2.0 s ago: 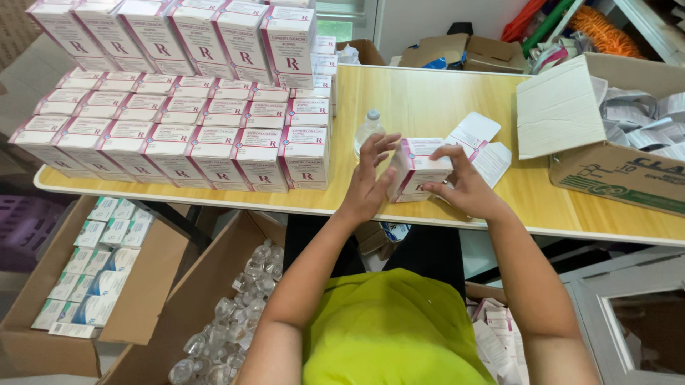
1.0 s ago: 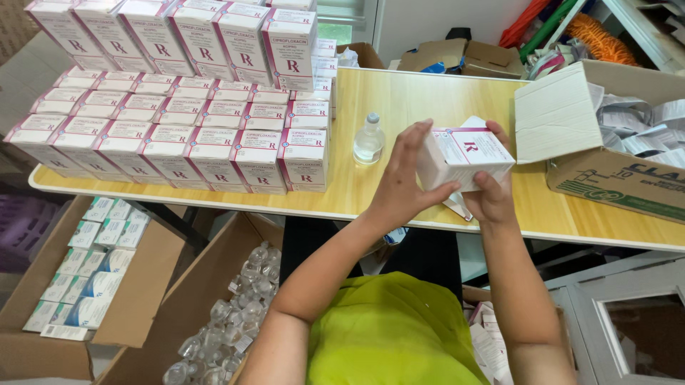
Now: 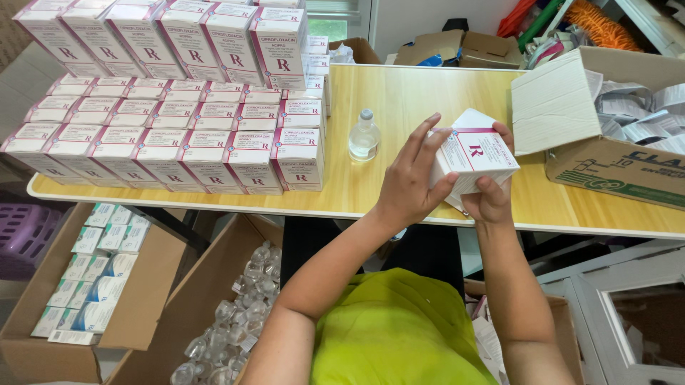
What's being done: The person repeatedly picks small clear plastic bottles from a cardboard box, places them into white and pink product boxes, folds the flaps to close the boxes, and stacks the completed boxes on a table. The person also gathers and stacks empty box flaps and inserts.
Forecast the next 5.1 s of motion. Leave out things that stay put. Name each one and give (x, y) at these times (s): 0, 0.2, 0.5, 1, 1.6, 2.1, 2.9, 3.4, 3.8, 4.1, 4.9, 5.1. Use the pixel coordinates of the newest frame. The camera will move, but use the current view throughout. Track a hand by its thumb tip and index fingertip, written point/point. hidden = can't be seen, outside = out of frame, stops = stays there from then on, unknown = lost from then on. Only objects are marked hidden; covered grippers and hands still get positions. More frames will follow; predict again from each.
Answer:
white and pink product box: (473, 160) (473, 166) (468, 165) (452, 156) (386, 102) (186, 42) (102, 54) hidden hidden hidden hidden hidden
left hand: (457, 172)/(446, 128) (435, 159)/(444, 122) (440, 150)/(446, 124) (400, 135)/(405, 118) (378, 159)/(329, 115) (171, 64)/outside (83, 127)/(80, 113) (94, 157)/(75, 152) (190, 295)/(189, 295) (231, 307)/(225, 309) (252, 303)/(247, 295) (257, 300)/(253, 291)
right hand: (482, 179)/(496, 123) (480, 185)/(495, 126) (477, 189)/(496, 127) (454, 163)/(480, 121) (390, 111)/(410, 67) (171, 63)/outside (86, 69)/(62, 16) (48, 176)/(36, 133) (224, 286)/(220, 279) (263, 295)/(259, 281) (278, 280)/(265, 271) (285, 277)/(271, 271)

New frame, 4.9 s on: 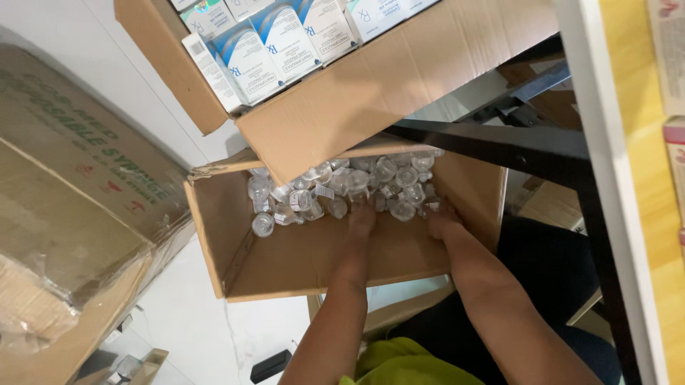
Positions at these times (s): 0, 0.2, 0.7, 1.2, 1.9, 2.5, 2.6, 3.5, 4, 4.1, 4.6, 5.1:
left hand: (375, 204)/(375, 188) (380, 206)/(383, 191) (398, 214)/(384, 199) (403, 205)/(405, 201) unknown
right hand: (427, 222)/(418, 193) (434, 225)/(421, 197) (411, 207)/(411, 199) (403, 226)/(407, 206) unknown

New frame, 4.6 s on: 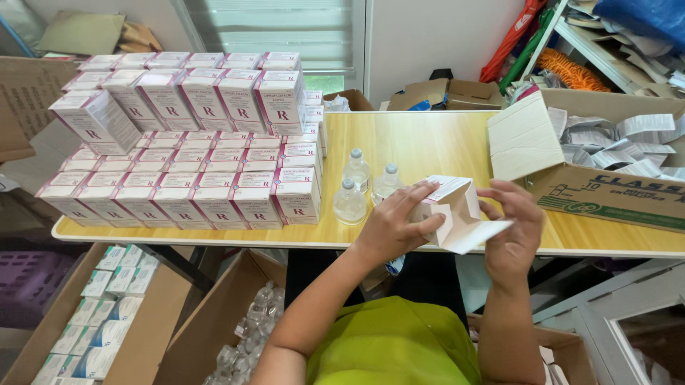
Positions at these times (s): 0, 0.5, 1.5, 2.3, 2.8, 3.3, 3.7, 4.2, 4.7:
white and pink product box: (447, 210) (432, 213) (472, 205) (459, 167) stops
small clear plastic bottle: (387, 185) (387, 185) (387, 185) (388, 175) (388, 169) (413, 189) (436, 219) (436, 212) (433, 204)
folded paper insert: hidden hidden hidden hidden hidden (632, 92) (459, 144) (451, 184) (430, 194)
left hand: (433, 230)/(441, 217) (432, 231)/(439, 224) (440, 209)/(463, 212) (420, 197)/(423, 167) (409, 188)/(398, 151) (417, 208)/(402, 161) (437, 241)/(438, 200) (436, 237)/(432, 197) (431, 224)/(422, 182)
right hand: (492, 219)/(499, 202) (469, 212)/(467, 206) (466, 219)/(492, 177) (604, 125)/(608, 127) (623, 164)/(607, 151) (681, 105)/(675, 99) (494, 144)/(503, 151) (471, 188)/(477, 184) (452, 223)/(455, 200)

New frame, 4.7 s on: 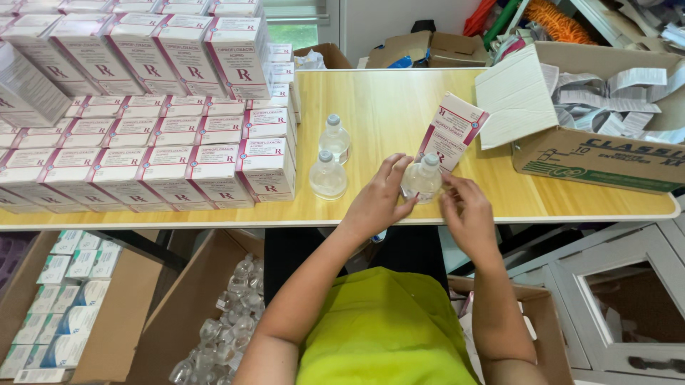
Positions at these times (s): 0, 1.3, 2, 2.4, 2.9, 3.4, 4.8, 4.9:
white and pink product box: (449, 136) (449, 136) (462, 123) (462, 160) (427, 134) (428, 133) (449, 165) (450, 165)
small clear plastic bottle: (423, 180) (430, 190) (490, 183) (494, 180) (480, 189) (468, 176) (479, 144) (476, 142)
folded paper insert: (417, 168) (431, 178) (476, 190) (463, 190) (448, 189) (457, 172) (461, 138) (459, 135)
left hand: (418, 200)/(410, 154) (412, 207)/(422, 160) (479, 143)/(450, 94) (457, 188)/(453, 146) (437, 161)/(453, 138) (444, 164)/(460, 143) (454, 186)/(437, 138) (456, 190)/(441, 144)
right hand: (440, 198)/(443, 173) (416, 211)/(444, 174) (476, 204)/(514, 170) (470, 193)/(511, 167) (474, 211)/(493, 178) (444, 205)/(489, 159) (479, 170)/(490, 123) (471, 167)/(487, 124)

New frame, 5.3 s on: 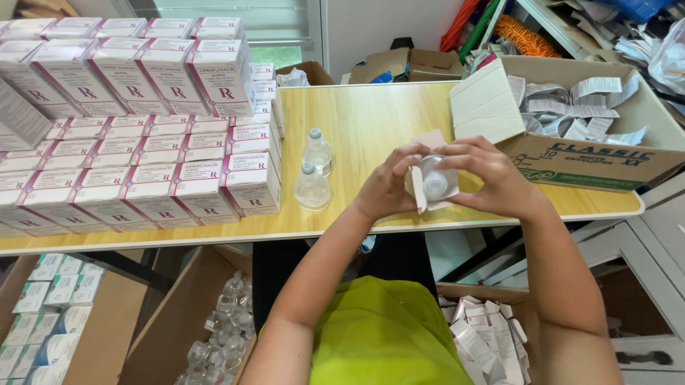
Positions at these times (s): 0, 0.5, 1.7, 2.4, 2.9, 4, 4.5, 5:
small clear plastic bottle: (437, 179) (447, 205) hidden (431, 178) (432, 183) (430, 175) (432, 168) (433, 162)
left hand: (435, 200)/(417, 155) (428, 213)/(431, 172) (432, 209)/(425, 152) (429, 209)/(420, 166) (430, 215)/(427, 165) (425, 215)/(423, 151) (422, 205)/(418, 146) (427, 183)/(415, 144)
right hand: (445, 196)/(439, 163) (457, 199)/(430, 182) (443, 188)/(435, 166) (465, 228)/(427, 200) (454, 228)/(425, 206) (438, 222)/(427, 195) (427, 204)/(421, 159) (469, 141)/(463, 131)

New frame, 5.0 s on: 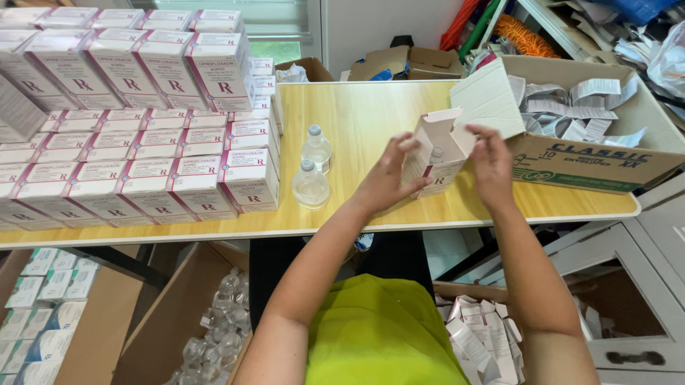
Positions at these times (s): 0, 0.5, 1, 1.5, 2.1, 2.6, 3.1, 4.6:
white and pink product box: (15, 111) (15, 111) (15, 111) (15, 111) (15, 111) (15, 111) outside outside
white and pink product box: (438, 160) (436, 166) (433, 168) (434, 167) (435, 166) (436, 154) (99, 77) (0, 84)
left hand: (430, 181)/(418, 141) (423, 179)/(427, 150) (422, 180)/(413, 143) (422, 179)/(414, 143) (423, 181)/(425, 155) (423, 181)/(430, 149) (15, 79)/outside (114, 87)/(81, 35)
right hand: (473, 139)/(467, 128) (455, 123)/(453, 118) (447, 158)/(449, 155) (453, 158)/(454, 153) (457, 174)/(452, 164) (445, 177)/(459, 139) (139, 86)/(121, 26) (309, 88)/(308, 59)

